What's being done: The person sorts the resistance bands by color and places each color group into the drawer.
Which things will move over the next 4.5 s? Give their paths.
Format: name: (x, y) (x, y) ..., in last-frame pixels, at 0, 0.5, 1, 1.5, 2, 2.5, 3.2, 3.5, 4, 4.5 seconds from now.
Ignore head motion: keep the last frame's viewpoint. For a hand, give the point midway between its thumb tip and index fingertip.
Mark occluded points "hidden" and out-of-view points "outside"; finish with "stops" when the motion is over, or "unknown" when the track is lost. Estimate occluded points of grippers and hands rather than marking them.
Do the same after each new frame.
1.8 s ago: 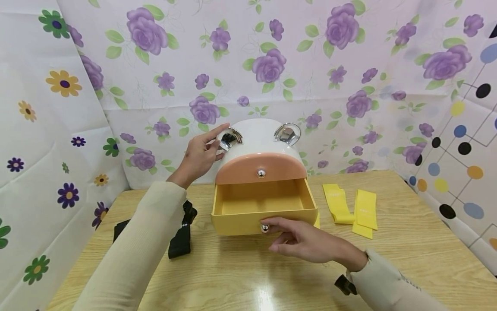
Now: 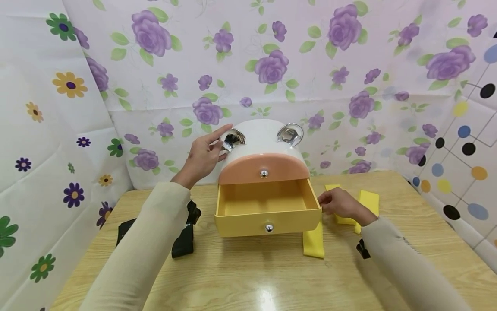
yellow resistance band: (314, 237) (314, 236) (321, 217) (322, 182) (315, 169) (290, 186) (277, 198) stops
right hand: (314, 206) (312, 209) (320, 195) (329, 167) (322, 151) (298, 167) (299, 180) (311, 177) (326, 191) (335, 213)

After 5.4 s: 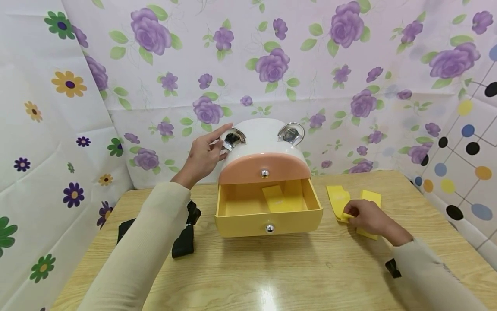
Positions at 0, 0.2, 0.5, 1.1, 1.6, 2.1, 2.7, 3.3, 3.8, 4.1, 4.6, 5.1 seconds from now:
yellow resistance band: (339, 202) (341, 205) (341, 200) (340, 178) (330, 160) (297, 174) (288, 197) (277, 203) stops
right hand: (341, 216) (342, 203) (343, 185) (345, 155) (331, 133) (297, 149) (285, 181) (307, 177) (339, 185) (347, 198) (356, 215) (358, 225)

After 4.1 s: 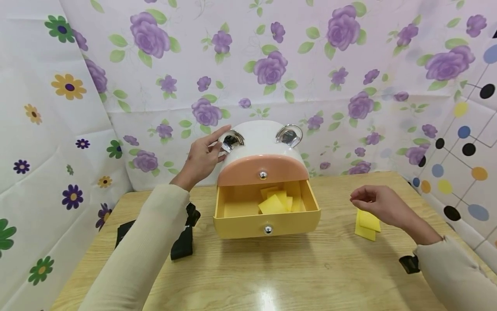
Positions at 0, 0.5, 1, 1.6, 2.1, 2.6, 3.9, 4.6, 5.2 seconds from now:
yellow resistance band: (367, 222) (367, 222) (367, 222) (367, 210) (368, 211) (368, 210) (339, 188) (310, 171) (276, 182)
right hand: (345, 199) (354, 216) (357, 226) (356, 228) (358, 226) (356, 232) (352, 168) (324, 148) (285, 161)

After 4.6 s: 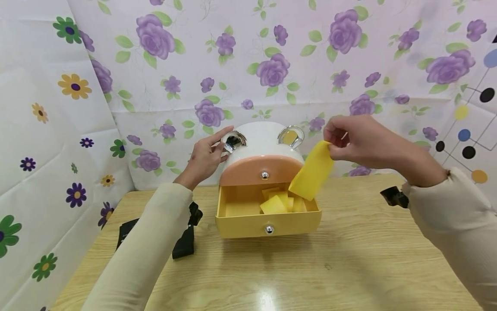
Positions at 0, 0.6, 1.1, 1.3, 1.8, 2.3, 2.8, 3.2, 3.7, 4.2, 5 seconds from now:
yellow drawer: (269, 215) (269, 215) (269, 215) (269, 215) (269, 215) (269, 215) (269, 215) (268, 216) (267, 215) (266, 210) (265, 202)
yellow resistance band: (312, 171) (278, 182) (249, 196) (246, 198) (265, 206) stops
right hand: (325, 149) (287, 162) (258, 176) (260, 182) (284, 193) (277, 228) (266, 236) (265, 235) (265, 233) (263, 226) (261, 213)

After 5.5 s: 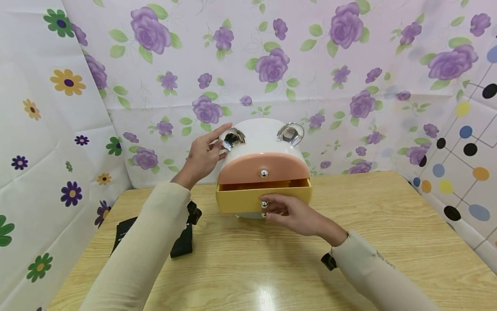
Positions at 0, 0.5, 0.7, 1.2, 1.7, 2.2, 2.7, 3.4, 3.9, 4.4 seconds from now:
grey-green drawer: (255, 215) (255, 215) (255, 215) (255, 215) (255, 215) (255, 215) (255, 215) (270, 210) (269, 210) (267, 215)
left hand: (226, 132) (226, 132) (226, 132) (226, 132) (220, 126) (240, 177) (253, 210) (263, 214) (265, 213) (266, 221)
right hand: (259, 207) (259, 201) (259, 199) (261, 194) (282, 134) (279, 125) stops

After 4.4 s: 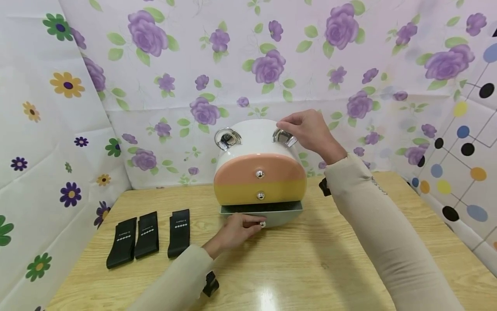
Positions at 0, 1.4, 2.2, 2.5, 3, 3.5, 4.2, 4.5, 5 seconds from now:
grey-green drawer: (262, 215) (263, 227) stops
black resistance band: (179, 232) (179, 232) (179, 232) (179, 232) (179, 232) (183, 240) (191, 229) (199, 223) (233, 207)
left hand: (262, 222) (265, 245) (208, 219) (187, 214) (173, 213) (174, 217) (183, 204) (190, 196) (214, 182)

